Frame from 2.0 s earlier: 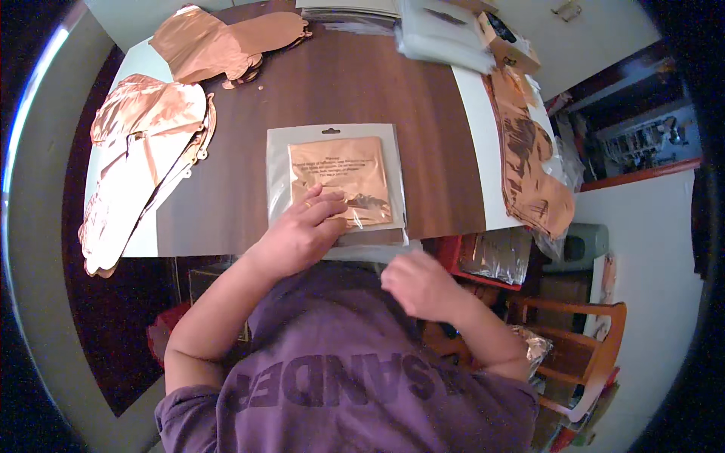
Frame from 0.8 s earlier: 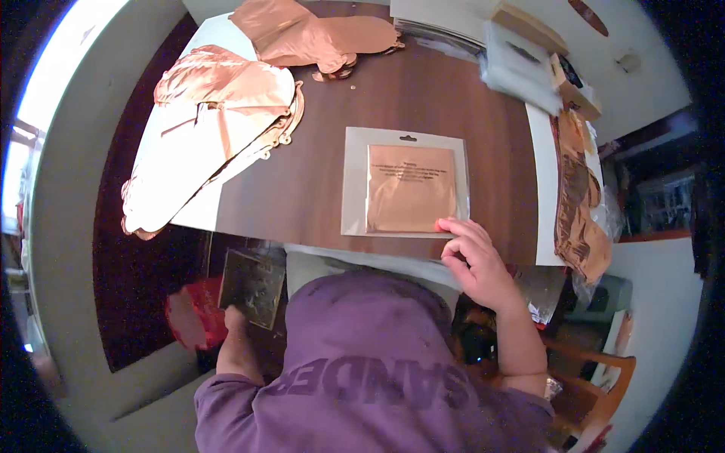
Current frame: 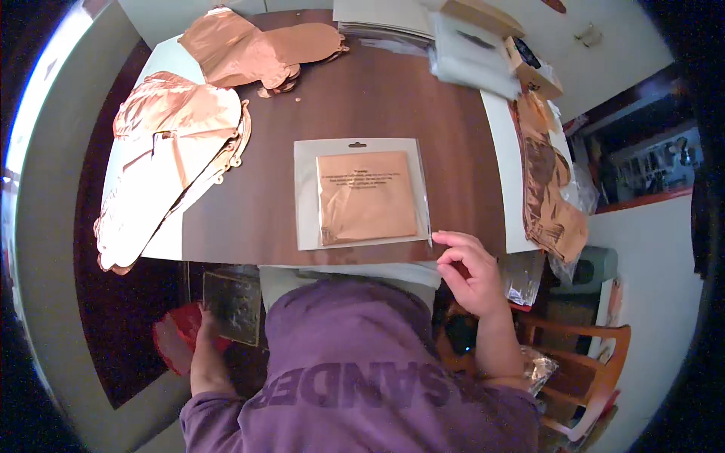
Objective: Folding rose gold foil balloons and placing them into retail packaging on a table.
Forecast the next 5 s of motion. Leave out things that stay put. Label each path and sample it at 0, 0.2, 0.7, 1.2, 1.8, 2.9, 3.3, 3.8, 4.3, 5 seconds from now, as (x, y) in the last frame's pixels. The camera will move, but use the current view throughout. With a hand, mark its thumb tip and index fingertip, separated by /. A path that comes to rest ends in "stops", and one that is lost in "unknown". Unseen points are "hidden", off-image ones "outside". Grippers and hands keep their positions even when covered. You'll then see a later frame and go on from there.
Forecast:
clear retail packet with folded rose gold balloons: (362, 195) (362, 195) (362, 195) (363, 198) (364, 217) (473, 194) (516, 317) (508, 283) hidden hidden
left hand: (209, 293)/(211, 288) (217, 305)/(211, 299) (238, 291)/(230, 277) (329, 268)/(341, 235) (310, 265)/(305, 258) (341, 259)/(361, 239) (271, 284)/(277, 278) (180, 240)/(175, 224) (152, 249)/(151, 221) (134, 246)/(131, 245)
right hand: (438, 268)/(444, 263) (445, 265)/(449, 261) (422, 268)/(419, 231) (417, 268)/(412, 228) (414, 258)/(425, 251) (521, 233)/(516, 212) (530, 311)/(530, 312) (468, 261)/(470, 253) (411, 295)/(406, 291) (196, 177)/(197, 168)

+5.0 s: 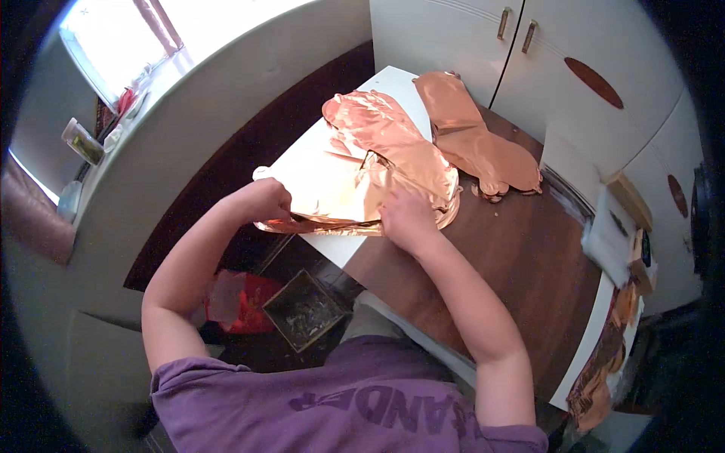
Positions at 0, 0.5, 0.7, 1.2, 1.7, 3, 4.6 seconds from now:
rose gold letter A foil balloon: (362, 176) (372, 171) (369, 169) (442, 115) (436, 231) (474, 287) (474, 287)
rose gold letter B foil balloon: (606, 362) (606, 362) (606, 362) (606, 362) (606, 362) (597, 363) (623, 340)
left hand: (284, 218)/(280, 213) (307, 196)/(311, 184) (314, 227)/(316, 201) (332, 197)/(324, 177) (391, 154)/(379, 137) (501, 306)/(525, 278) (558, 308)/(575, 286)
right hand: (381, 212)/(385, 205) (322, 197)/(328, 200) (329, 180)/(335, 182) (534, 71)/(528, 78) (487, 336)/(474, 333) (607, 310)/(610, 320) (601, 343)/(596, 344)

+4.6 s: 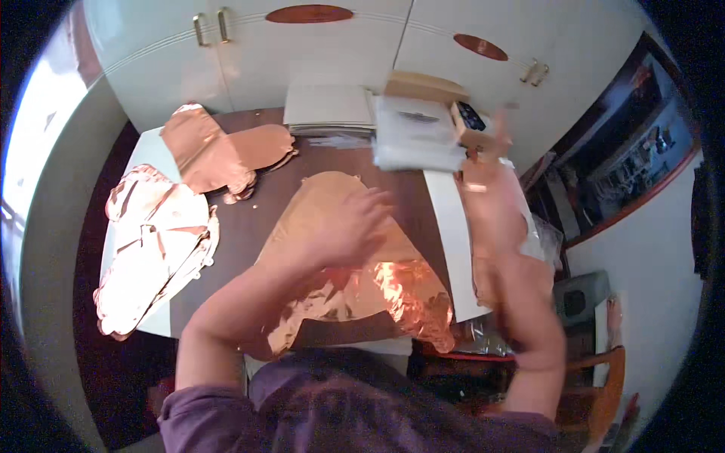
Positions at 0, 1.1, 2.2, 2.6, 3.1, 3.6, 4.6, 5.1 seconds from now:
rose gold letter B foil balloon: (498, 210) (332, 254) (351, 255) stops
rose gold letter Y foil balloon: (221, 153) (208, 152) (209, 147) (215, 145) (192, 91) (200, 83) (331, 288) (339, 225)
left hand: (382, 239)/(388, 206) (243, 198)/(242, 184) (235, 157)/(234, 140) (240, 173)/(240, 162) (171, 103)/(168, 108) (173, 97)/(180, 96) (322, 314)/(333, 281) (272, 181)/(331, 219)
right hand: (471, 231)/(468, 235) (341, 211)/(341, 190) (254, 175)/(256, 173) (246, 160)/(247, 158) (244, 173)/(260, 144) (233, 95)/(243, 36) (404, 327)/(395, 316) (469, 181)/(459, 158)

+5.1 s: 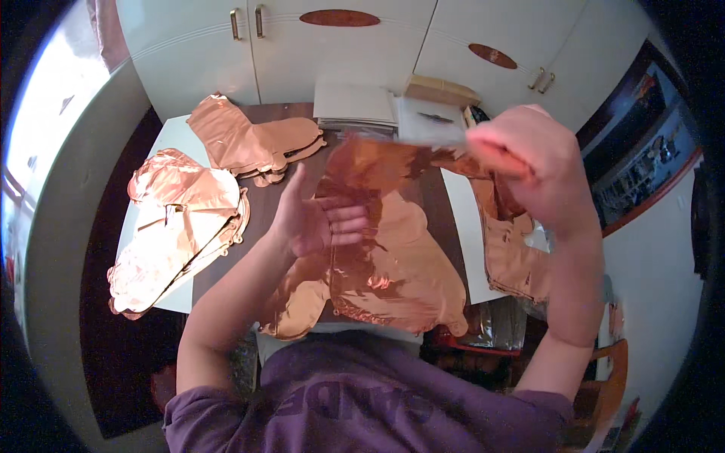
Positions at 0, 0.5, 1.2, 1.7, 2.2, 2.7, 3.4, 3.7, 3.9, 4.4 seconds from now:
rose gold letter Y foil balloon: (379, 198) (384, 244) (375, 262) (378, 272) (378, 272) (378, 272) (378, 272) (378, 272) (378, 272) (383, 276)
left hand: (313, 163)/(362, 202) (360, 189)/(357, 175) (329, 250)/(334, 222) (341, 268)/(352, 246) (341, 269)/(351, 246) (347, 275)/(356, 249) (362, 281)/(377, 260) (360, 285)/(375, 264) (363, 284)/(378, 263) (369, 282)/(381, 261)
right hand: (492, 155)/(485, 138) (420, 313)/(413, 299) (405, 324)/(403, 312) (400, 327)/(399, 313) (397, 326)/(396, 313) (399, 328)/(397, 316) (393, 330)/(390, 315) (399, 359)/(408, 354) (411, 343)/(407, 347) (422, 319)/(417, 321)

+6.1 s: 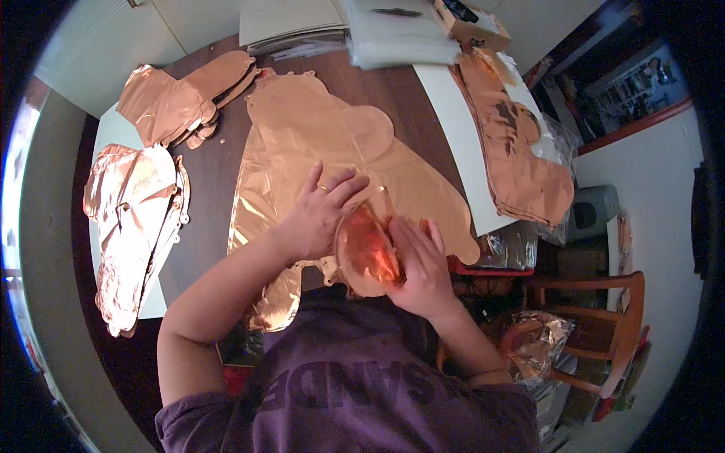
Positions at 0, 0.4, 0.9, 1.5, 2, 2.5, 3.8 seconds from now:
rose gold letter Y foil balloon: (353, 221) (351, 221) (352, 222) (353, 223) (349, 228) (348, 226) (322, 202)
left hand: (349, 236)/(368, 195) (348, 247)/(368, 194) (347, 246)/(363, 193) (340, 239)/(369, 191) (365, 232)/(383, 200) (364, 232)/(382, 204) (326, 224)/(322, 182)
right hand: (378, 277)/(395, 220) (377, 277)/(372, 244) (389, 240)/(390, 203) (386, 249)/(386, 203) (387, 263)/(387, 216) (404, 272)/(396, 253) (351, 127)/(367, 122)

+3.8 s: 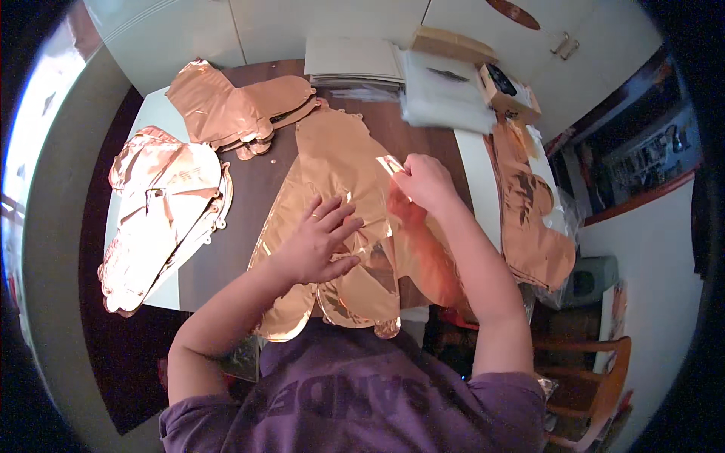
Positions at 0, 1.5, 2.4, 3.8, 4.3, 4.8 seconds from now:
rose gold letter A foil balloon: (289, 221) (289, 221) (289, 221) (334, 242) (335, 250) (337, 250)
rose gold letter B foil balloon: (362, 198) (355, 203) (367, 205) (355, 210) (351, 218) (352, 222)
rose gold letter Y foil balloon: (353, 238) (353, 238) (362, 251) hidden hidden hidden
left hand: (355, 260)/(359, 221) (307, 257)/(306, 214) (366, 256)/(368, 197) (344, 246)/(355, 196) (355, 212)/(368, 182) (359, 223)/(370, 188)
right hand: (392, 176)/(406, 174) (388, 206)/(387, 173) (388, 210)/(387, 176) (371, 230)/(378, 190) (367, 231)/(375, 189) (377, 261)/(381, 218)

